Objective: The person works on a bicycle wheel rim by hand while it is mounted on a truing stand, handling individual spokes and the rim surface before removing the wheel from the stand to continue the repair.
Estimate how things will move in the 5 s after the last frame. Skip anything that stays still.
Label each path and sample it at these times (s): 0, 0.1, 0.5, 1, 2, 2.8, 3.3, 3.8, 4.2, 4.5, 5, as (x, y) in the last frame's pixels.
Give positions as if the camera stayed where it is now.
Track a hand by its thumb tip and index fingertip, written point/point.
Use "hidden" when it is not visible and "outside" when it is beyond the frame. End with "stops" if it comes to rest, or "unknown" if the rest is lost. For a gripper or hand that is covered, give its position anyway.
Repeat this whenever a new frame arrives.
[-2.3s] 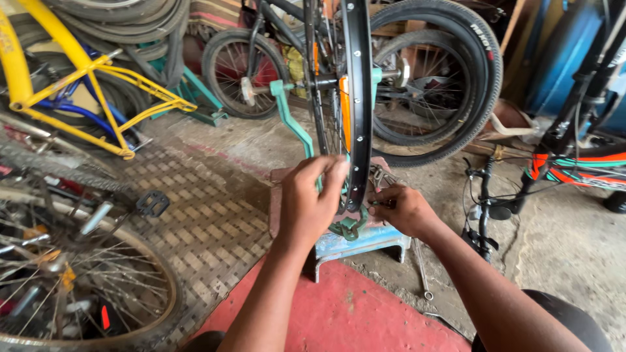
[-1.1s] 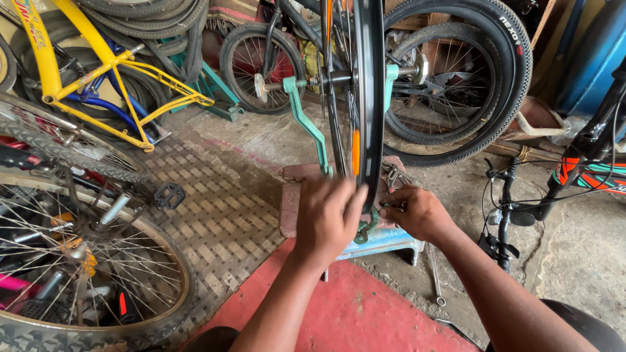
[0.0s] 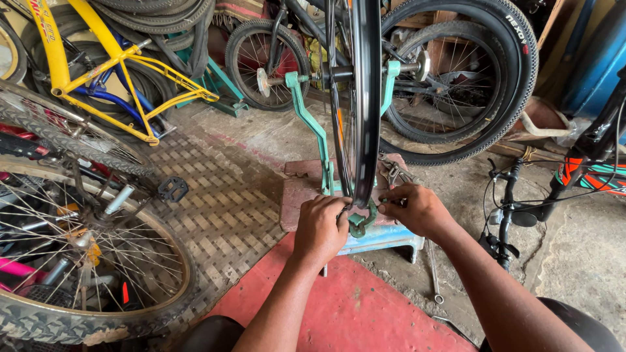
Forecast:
small metal spoke wrench: (398, 201) (399, 203) (397, 202) (397, 202) (397, 203) (397, 202) (397, 203) (371, 177) (365, 189) (359, 195) (359, 192)
left hand: (343, 214)/(349, 202) (344, 214)/(349, 203) (341, 213)/(347, 203) (341, 212)/(348, 203) (352, 212)/(349, 205) (354, 212)/(352, 210) (357, 204)/(353, 205) (363, 215)/(357, 214) (368, 214)/(365, 215) stops
right hand: (382, 209)/(385, 200) (381, 209)/(385, 198) (380, 209)/(385, 200) (381, 210)/(386, 200) (380, 209)/(386, 201) (380, 210)/(386, 200) (380, 211)/(385, 201) (379, 178)/(373, 162) (372, 192)/(364, 183) (367, 193)/(360, 186) (360, 196)/(358, 189)

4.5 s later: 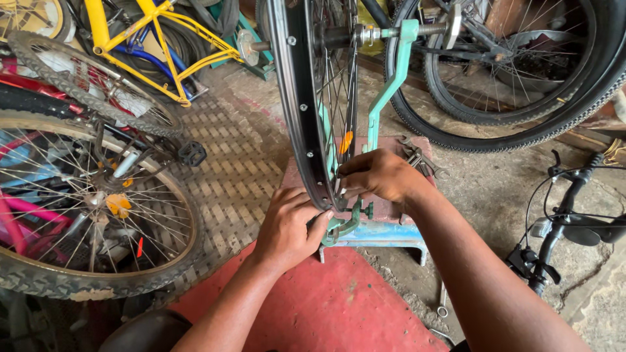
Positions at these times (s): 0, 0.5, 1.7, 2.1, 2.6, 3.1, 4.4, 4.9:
small metal spoke wrench: (338, 186) (339, 182) (344, 178) (342, 181) (348, 179) (339, 190) (348, 177) (343, 177)
right hand: (346, 185)/(344, 175) (337, 188)/(341, 178) (344, 188)/(342, 177) (337, 189)/(333, 183) (356, 180)/(355, 169) (335, 181)/(334, 172) (352, 176)/(351, 170) (342, 183)/(344, 179)

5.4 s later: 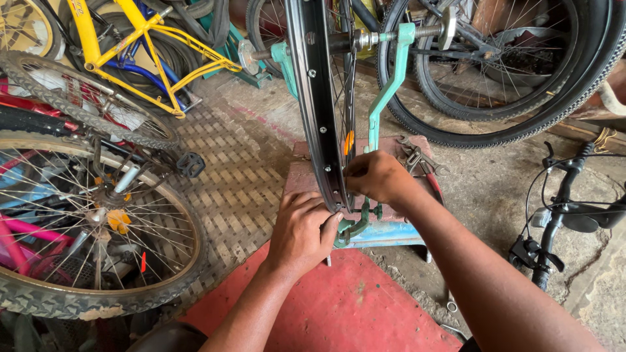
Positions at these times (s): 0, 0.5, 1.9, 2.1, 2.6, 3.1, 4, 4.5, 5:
black spoked bicycle wheel without tire: (323, 52) (325, 55) (261, 57) (258, 57) (270, 54) (314, 48) stops
small metal spoke wrench: (345, 178) hidden (373, 201) stops
left hand: (337, 215)/(334, 220) (337, 217)/(336, 218) (287, 133)/(273, 143) (280, 128)/(264, 145) (283, 155)/(280, 161) (312, 217)/(311, 205) stops
right hand: (346, 184)/(346, 178) (347, 186)/(349, 185) (351, 208)/(361, 195) (356, 210)/(366, 197) stops

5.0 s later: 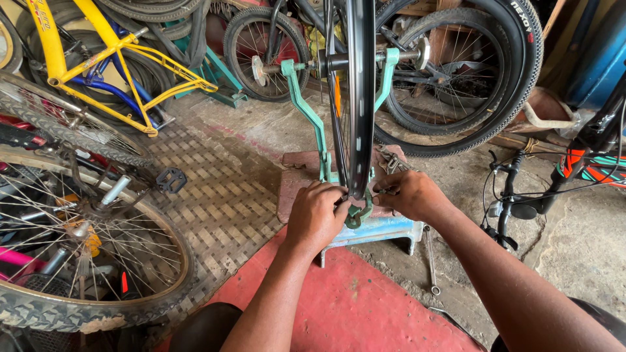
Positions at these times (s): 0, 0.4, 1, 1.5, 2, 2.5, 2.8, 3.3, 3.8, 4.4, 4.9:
black spoked bicycle wheel without tire: (350, 63) (350, 63) (350, 63) (350, 63) (349, 63) (350, 62) (350, 63) (358, 62) (359, 66) (373, 61) (371, 64)
left hand: (347, 203)/(345, 194) (347, 202)/(345, 195) (348, 203)/(345, 195) (348, 202)/(345, 196) (347, 202)/(344, 197) (351, 195)/(345, 189) (352, 197)/(347, 193) (362, 193)/(353, 194) (365, 201)/(359, 200) (366, 164)/(353, 169) (367, 180)/(361, 182)

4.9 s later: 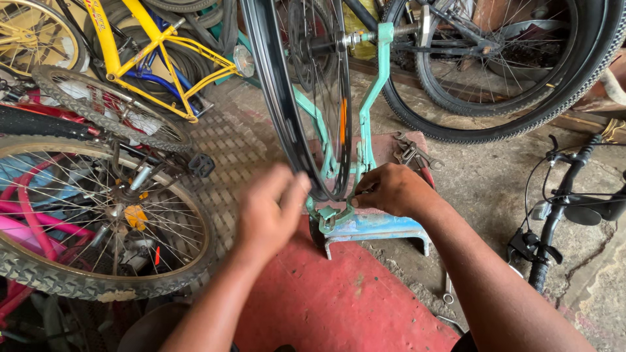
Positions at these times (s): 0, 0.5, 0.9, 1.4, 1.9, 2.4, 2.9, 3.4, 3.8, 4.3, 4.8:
small metal spoke wrench: (369, 189) (368, 190) (368, 189) (367, 189) (367, 190) (368, 190) (368, 190) (368, 190) (378, 170) (334, 179) (337, 172)
left hand: (303, 180)/(300, 181) (319, 205)/(317, 200) (322, 205)/(321, 200) (321, 205)/(319, 200) (321, 205)/(317, 203) (321, 204)/(319, 200) (322, 205)/(319, 202) (322, 204)/(320, 204) (322, 206)/(319, 200) (321, 208)/(320, 207) (324, 206)/(318, 215)
right hand: (355, 204)/(358, 194) (356, 205)/(358, 195) (355, 205)/(358, 196) (354, 206)/(358, 196) (354, 207)/(359, 196) (355, 206)/(358, 195) (354, 205)/(358, 195) (355, 206)/(358, 196) (366, 177)/(364, 167) (337, 186)/(338, 176) (338, 181)/(343, 175)

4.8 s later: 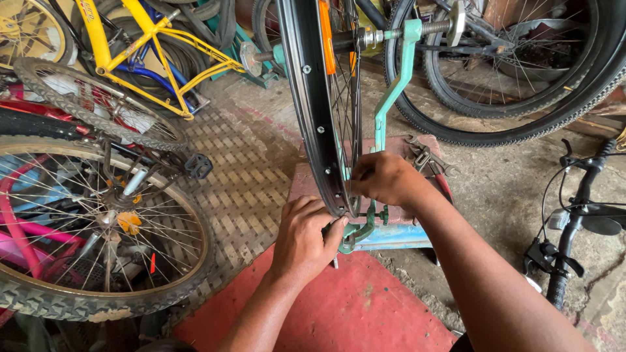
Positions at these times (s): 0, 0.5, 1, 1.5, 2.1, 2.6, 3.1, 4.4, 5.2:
small metal spoke wrench: (352, 179) (351, 181) (346, 184) (344, 178) (345, 190) (355, 174) (359, 181) (349, 181) (349, 191)
left hand: (343, 220)/(335, 228) (342, 219)/(338, 226) (341, 219)/(340, 222) (337, 216)/(337, 214) (341, 218)/(343, 213) (341, 219)/(338, 221) (340, 218)/(339, 211) (337, 216)/(339, 213) (343, 219)/(345, 217)
right hand: (354, 189)/(358, 182) (349, 192)/(348, 184) (345, 190)/(352, 185) (353, 186)/(342, 172) (347, 191)/(332, 190) (359, 176)/(353, 165) (358, 191)/(362, 177) (345, 188)/(358, 174) (352, 192)/(343, 184)

